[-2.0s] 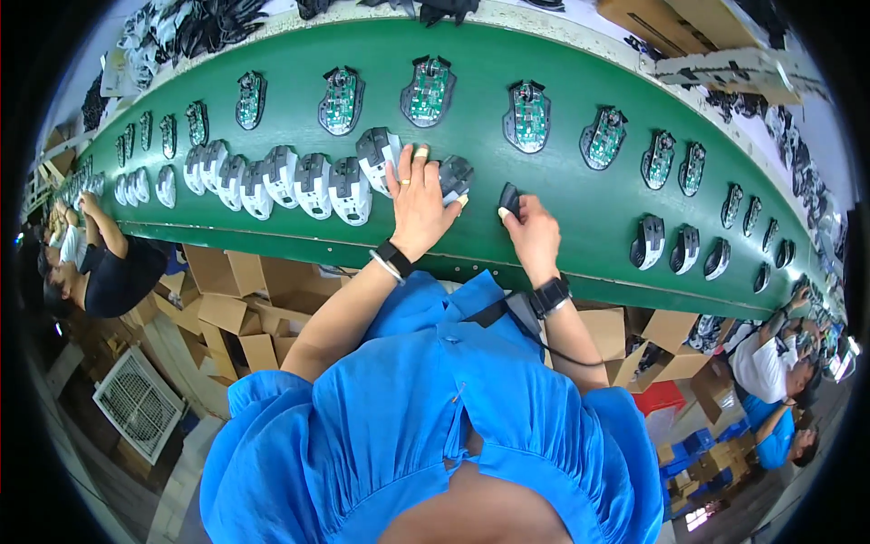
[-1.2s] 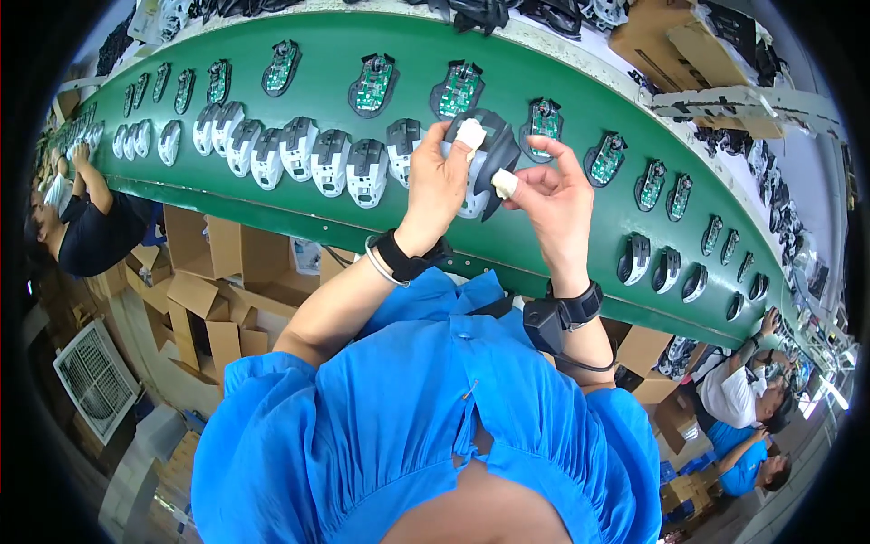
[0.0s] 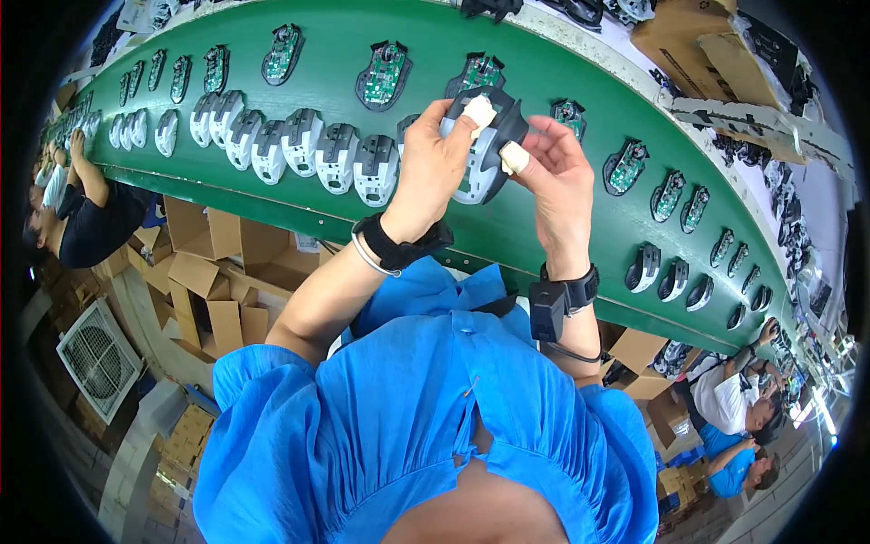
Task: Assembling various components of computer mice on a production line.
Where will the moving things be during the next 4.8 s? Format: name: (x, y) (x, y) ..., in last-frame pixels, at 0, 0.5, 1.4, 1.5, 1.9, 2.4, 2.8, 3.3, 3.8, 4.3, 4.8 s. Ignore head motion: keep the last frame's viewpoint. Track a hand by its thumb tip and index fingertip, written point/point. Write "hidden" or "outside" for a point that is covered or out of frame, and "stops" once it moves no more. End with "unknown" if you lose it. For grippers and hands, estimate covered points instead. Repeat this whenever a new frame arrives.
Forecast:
grey and white mouse shell: (478, 144) (498, 110) (434, 371) (426, 370) (282, 73) (279, 47) (346, 95) (334, 101) (348, 119) (392, 147) (463, 212)
black mouse side panel: (506, 141) (529, 115) hidden hidden hidden hidden hidden hidden hidden hidden hidden
black mouse side panel: hidden hidden hidden hidden hidden (492, 47) (497, 152) (439, 129) (419, 160) (427, 192) (472, 228)
left hand: (474, 114)/(471, 107) (520, 170)/(496, 117) (441, 386)/(459, 305) (435, 381)/(461, 285) (357, 114)/(401, 102) (339, 105)/(379, 88) (370, 128)/(401, 113) (370, 94)/(426, 93) (430, 155)/(422, 119) (444, 190)/(445, 138) (458, 251)/(474, 179)
right hand: (514, 143)/(527, 126) (535, 126)/(541, 116) (468, 395)/(466, 301) (464, 387)/(460, 292) (415, 50)/(408, 3) (520, 73)/(518, 61) (518, 171)/(525, 144) (446, 147)/(478, 109) (430, 187)/(450, 111) (455, 164)/(448, 129) (488, 234)/(501, 196)

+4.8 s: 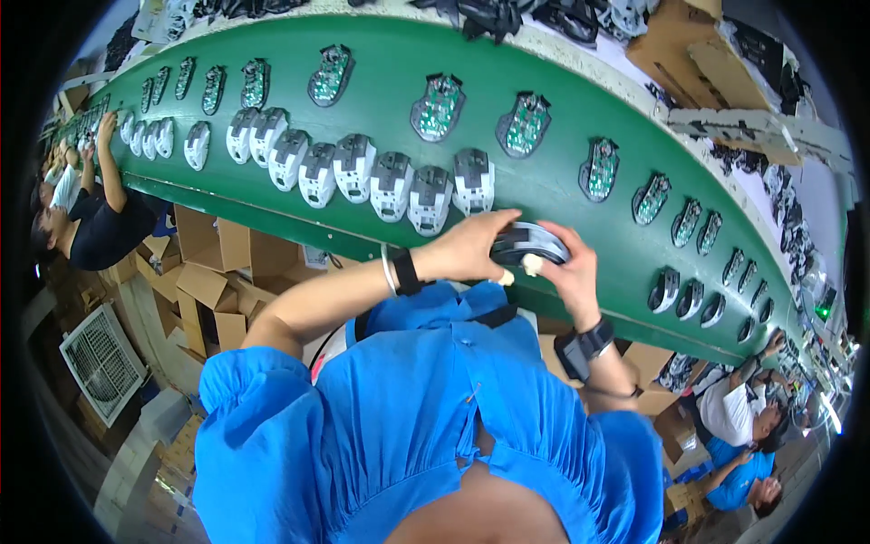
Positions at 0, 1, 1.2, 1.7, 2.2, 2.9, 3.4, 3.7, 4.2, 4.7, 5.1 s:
grey and white mouse shell: (527, 246) (666, 283) stops
grey and white mouse shell: (473, 181) (462, 194) (480, 207) (457, 113) (463, 113) (491, 150) (444, 248) (397, 123) (350, 112) (371, 61) (377, 72)
black mouse side panel: hidden (538, 55) (527, 60) (547, 75) (489, 111) (517, 165) hidden hidden hidden hidden hidden
black mouse side panel: hidden hidden hidden hidden hidden hidden hidden hidden outside (397, 40) (392, 69)
left hand: (505, 278)/(518, 212) (484, 226)/(480, 175) (480, 235)/(483, 183) (437, 97)/(449, 89) (452, 94)/(461, 94) (496, 211)/(490, 139) (464, 307)/(460, 192) (365, 92)/(403, 76) (339, 100)/(372, 83) (355, 43)/(383, 40) (365, 48)/(389, 47)
right hand: (530, 263)/(541, 228) (550, 59)/(556, 52) (542, 70)/(546, 64) (549, 95)/(552, 89) (499, 132)/(507, 97) (520, 160)/(524, 110) (449, 250)/(446, 178) (376, 118)/(362, 69) outside (412, 52)/(420, 18) (409, 78)/(413, 52)

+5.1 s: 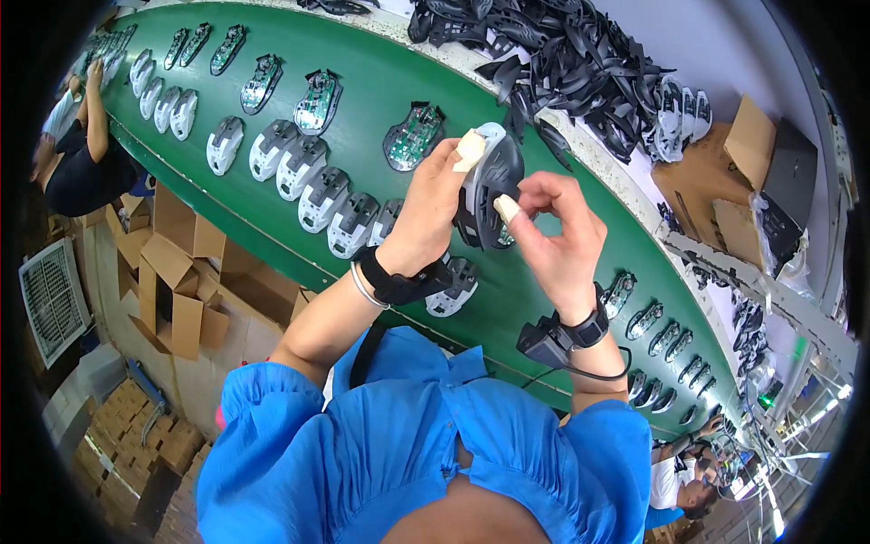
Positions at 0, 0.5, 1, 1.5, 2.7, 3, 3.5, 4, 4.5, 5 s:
grey and white mouse shell: (481, 184) (493, 208) (509, 244) (563, 329) (579, 351) stops
grey and white mouse shell: (453, 287) (453, 287) (453, 287) (453, 287) (505, 238) (490, 240) (521, 239) (536, 245) (480, 433) (378, 199)
black mouse side panel: (498, 188) (503, 234) (507, 258) hidden hidden hidden hidden hidden hidden hidden
black mouse side panel: (553, 143) (553, 143) (553, 143) (553, 143) (524, 250) (509, 239) (535, 246) (551, 259) hidden hidden
left hand: (472, 145)/(486, 142) (498, 243)/(492, 175) (499, 279)/(491, 214) (497, 339)/(519, 277) (488, 208)/(485, 197) (482, 213)/(480, 193) (505, 295)/(503, 203) (500, 308)/(515, 237) (439, 437)/(473, 370) (375, 190)/(423, 175)
right hand: (509, 203)/(527, 183) (513, 258)/(567, 158) (543, 239)/(533, 199) (550, 342)/(576, 328) (526, 266)/(531, 260) (513, 258)/(521, 246) (526, 270)/(541, 253) (527, 290)/(545, 269) (457, 467)/(483, 396) (423, 142)/(425, 79)

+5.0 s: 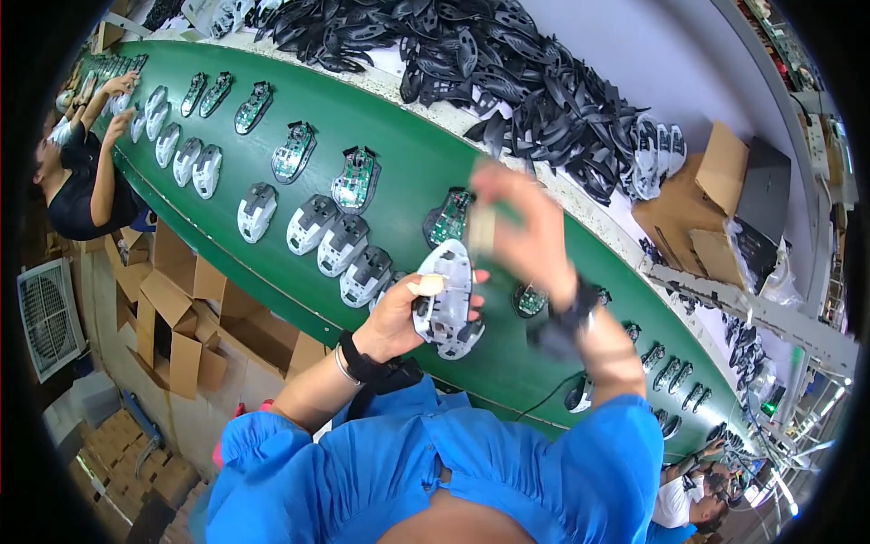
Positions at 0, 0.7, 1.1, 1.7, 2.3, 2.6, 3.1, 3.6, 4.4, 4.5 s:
grey and white mouse shell: (443, 290) (462, 248) (492, 302) (492, 307) (527, 350) (518, 398) (546, 418) stops
grey and white mouse shell: (462, 340) (462, 340) (462, 340) (462, 340) (462, 340) (462, 340) (462, 340) (344, 254) (405, 272) (404, 267)
grey and white mouse shell: (444, 315) (444, 315) (444, 315) (444, 315) (444, 315) (444, 315) (444, 315) (309, 252) (355, 259) (355, 259)
grey and white mouse shell: (366, 276) (366, 276) (366, 276) (366, 276) (366, 276) (366, 276) (366, 276) (284, 232) (318, 259) (318, 259)
grey and white mouse shell: (343, 245) (343, 245) (343, 245) (343, 245) (343, 245) (343, 245) (343, 245) (263, 200) (292, 235) (292, 235)
grey and white mouse shell: (311, 224) (311, 224) (311, 224) (311, 224) (311, 224) (311, 224) (363, 249) (241, 188) (271, 207) (271, 207)
grey and white mouse shell: (321, 224) (321, 224) (321, 224) (321, 224) (321, 224) (321, 224) (324, 225) (220, 182) (246, 195) (246, 195)
grey and white mouse shell: (256, 212) (256, 212) (256, 212) (256, 212) (256, 212) (256, 212) (256, 212) (207, 165) (223, 184) (223, 184)
black mouse side panel: hidden (514, 246) (499, 286) (494, 302) (502, 347) (493, 391) hidden hidden hidden hidden
left hand: (438, 279)/(471, 262) (447, 228)/(470, 222) (463, 252)/(491, 240) (497, 306)/(497, 259) (494, 367)/(494, 307) (479, 400)/(495, 355) (377, 273)/(366, 222) (264, 212)/(255, 177) (410, 290)/(402, 241) (414, 288)/(401, 236)
right hand: (478, 239)/(482, 182) (518, 262)/(523, 252) (508, 306)/(515, 297) (503, 360)/(531, 298) (531, 336)/(525, 299) (500, 396)/(512, 358) (475, 376)/(508, 351) (350, 298)/(335, 259) (571, 210)/(572, 203) (567, 215)/(565, 209)

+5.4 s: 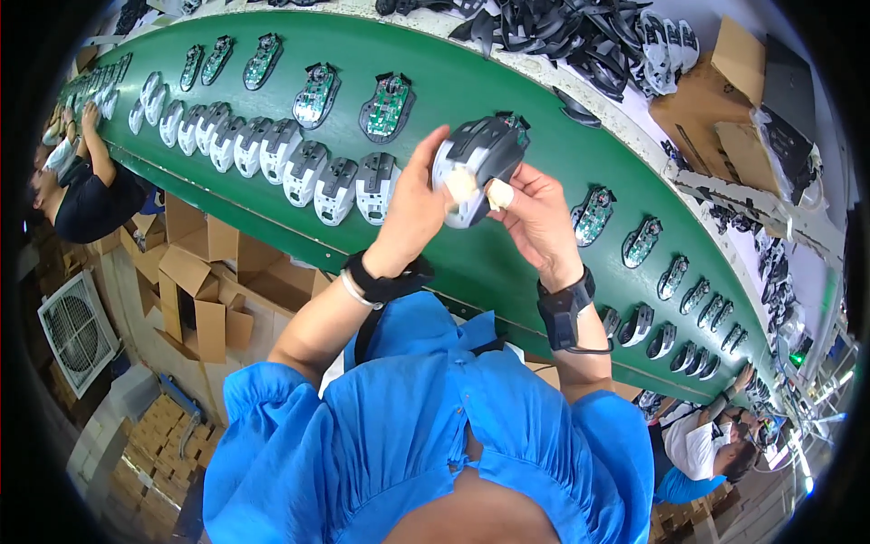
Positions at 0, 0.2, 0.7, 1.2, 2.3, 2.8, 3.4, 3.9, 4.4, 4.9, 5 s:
grey and white mouse shell: (474, 169) (489, 163) (496, 342) (406, 155) (427, 116) (443, 132) (494, 185) (577, 285) (581, 302) hidden hidden
grey and white mouse shell: (377, 188) (377, 188) (377, 188) (377, 188) (377, 188) (377, 188) (377, 188) (377, 188) (414, 193) (473, 254) (473, 255)
black mouse side panel: hidden hidden hidden hidden (441, 137) (455, 166) (502, 213) hidden hidden hidden hidden
black mouse side panel: (576, 109) (576, 109) (576, 109) (576, 109) (576, 109) (576, 109) (576, 109) (576, 109) (602, 116) (497, 210) (520, 209)
left hand: (471, 179)/(447, 130) (481, 223)/(471, 164) (461, 376)/(477, 310) (412, 164)/(443, 153) (404, 104)/(434, 89) (471, 163)/(457, 113) (485, 241)/(482, 155) (527, 311)/(539, 243) (417, 225)/(419, 179) (462, 274)/(497, 215) (461, 289)/(500, 217)
right hand: (487, 190)/(481, 169) (497, 194)/(496, 179) (478, 377)/(483, 303) (451, 48)/(451, 19) (456, 152)/(475, 125) (465, 191)/(492, 149) (509, 216)/(504, 156) (570, 302)/(599, 283) (605, 148)/(619, 127) (526, 228)/(520, 217) (530, 212)/(524, 200)

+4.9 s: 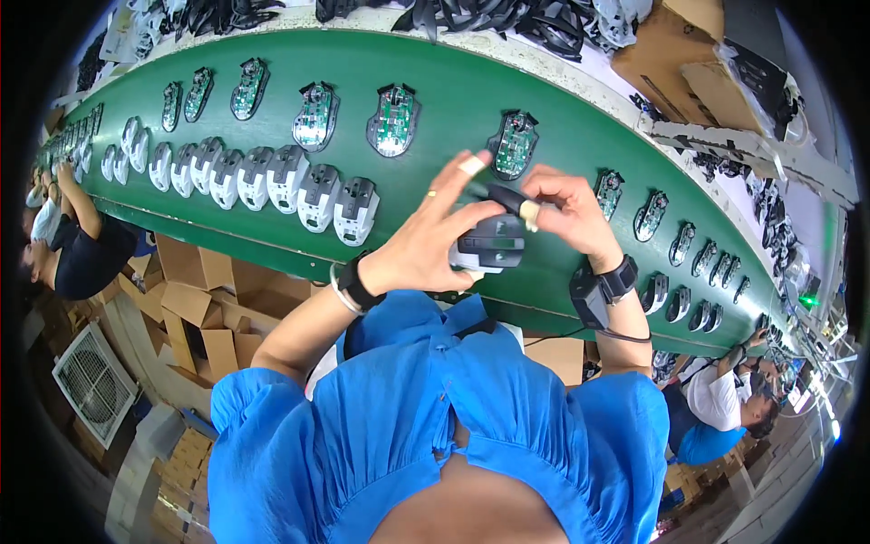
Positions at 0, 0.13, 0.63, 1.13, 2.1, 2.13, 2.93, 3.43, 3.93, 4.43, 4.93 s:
grey and white mouse shell: (487, 242) (489, 238) (459, 175) (465, 170) (489, 263) (487, 266) (333, 172) (325, 193) (344, 176) (378, 192) (385, 204)
black mouse side panel: (507, 199) (528, 191) (483, 202) (473, 170) (480, 297) (476, 306) hidden hidden hidden hidden hidden
left hand: (475, 264)/(500, 204) (477, 278)/(503, 205) (435, 160)/(430, 139) (455, 168)/(433, 131) (455, 319)/(473, 236) (453, 326)/(470, 242) (288, 156)/(327, 132) (277, 172)/(324, 149) (314, 165)/(347, 136) (362, 193)/(393, 172) (344, 186)/(388, 179)
right hand: (528, 211)/(520, 202) (529, 197)/(521, 186) (498, 196)/(496, 182) (476, 188)/(478, 174) (512, 304)/(493, 209) (502, 317)/(489, 220) (302, 36)/(285, 3) outside (506, 8)/outside (473, 200)/(467, 174) (466, 206)/(465, 209)

